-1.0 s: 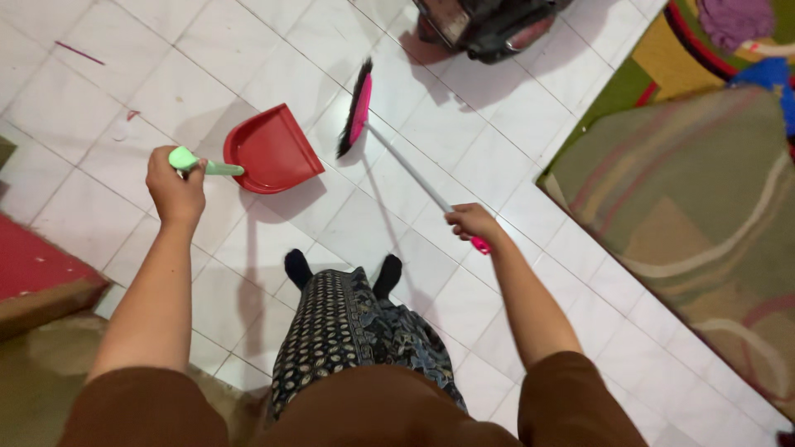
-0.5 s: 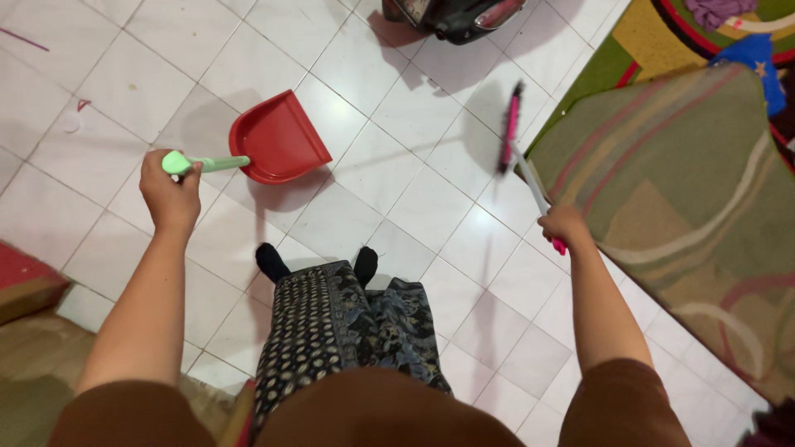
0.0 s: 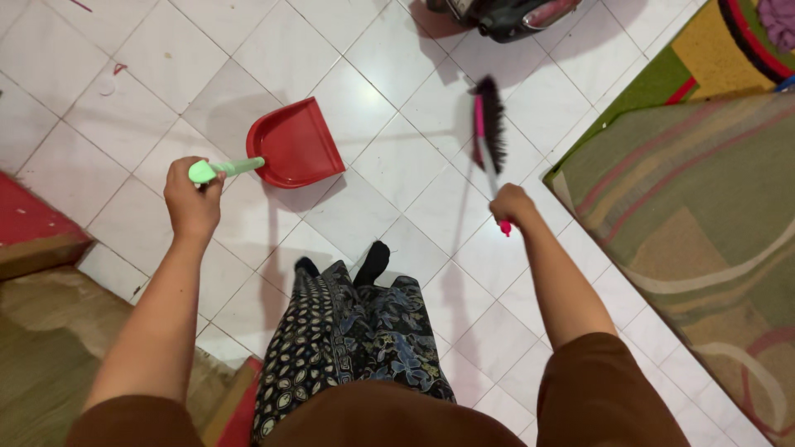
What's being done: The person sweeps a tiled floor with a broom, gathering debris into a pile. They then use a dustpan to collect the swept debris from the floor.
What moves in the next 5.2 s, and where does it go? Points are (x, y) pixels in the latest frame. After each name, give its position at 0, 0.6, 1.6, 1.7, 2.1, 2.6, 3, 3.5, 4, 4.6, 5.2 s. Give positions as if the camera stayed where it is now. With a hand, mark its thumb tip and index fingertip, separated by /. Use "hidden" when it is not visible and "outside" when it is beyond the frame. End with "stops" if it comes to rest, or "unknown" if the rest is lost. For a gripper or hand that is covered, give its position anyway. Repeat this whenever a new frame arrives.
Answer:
pink broom with black bristles: (484, 149) (429, 114) (326, 134) (316, 121) (439, 122) (498, 120) (398, 73) (262, 78) (352, 108) (250, 133) (254, 190)
red dustpan with green handle: (287, 148) (240, 152) (210, 164) (211, 154) (231, 136) (229, 125) (183, 113) (130, 148) (125, 223) (148, 298) (95, 336)
left hand: (222, 173)/(201, 162) (187, 176)/(165, 168) (151, 187)/(124, 182) (151, 180)/(125, 175) (174, 159)/(149, 152) (164, 152)/(140, 145) (139, 153)/(114, 146) (92, 188)/(63, 185) (101, 269)/(70, 275) (120, 348)/(94, 359) (79, 388)/(51, 401)
right hand: (500, 218)/(503, 214) (509, 203)/(510, 196) (402, 187)/(403, 192) (409, 184)/(408, 187) (526, 186)/(523, 187) (512, 167)/(512, 174) (431, 128)/(435, 135) (352, 108)/(357, 114) (425, 115)/(435, 122) (317, 147)/(323, 152) (334, 176)/(343, 180)

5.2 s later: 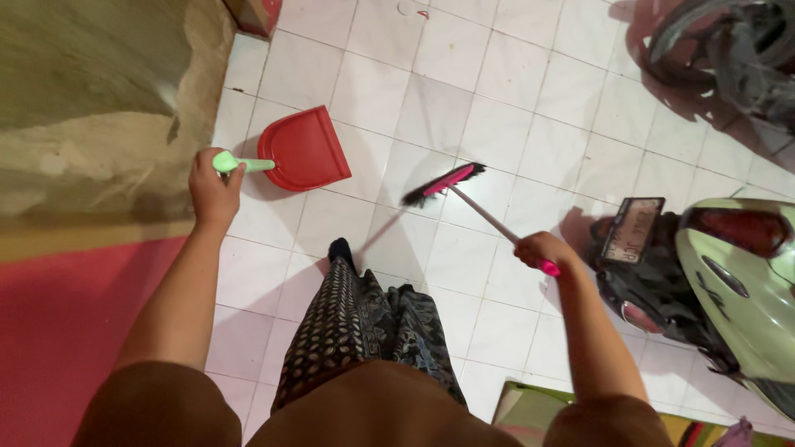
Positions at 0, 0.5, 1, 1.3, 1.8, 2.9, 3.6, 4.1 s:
pink broom with black bristles: (457, 191) (435, 111) (386, 133) (359, 95) (301, 133) (265, 97) (346, 63) (399, 91)
red dustpan with green handle: (297, 153) (269, 137) (241, 125) (223, 136) (180, 135) (130, 166) (216, 78) (268, 57)
left hand: (244, 166)/(224, 153) (211, 147)/(188, 134) (178, 140)/(152, 126) (150, 139)/(120, 126) (100, 153)/(64, 145) (45, 206)/(9, 204) (123, 87)/(88, 77) (190, 48)/(162, 30)
right hand: (518, 245)/(516, 253) (473, 193)/(470, 201) (433, 192)/(432, 199) (427, 173)/(432, 181) (388, 165)/(389, 169) (353, 132)/(353, 133) (449, 118)/(445, 120) (473, 142)/(478, 148)

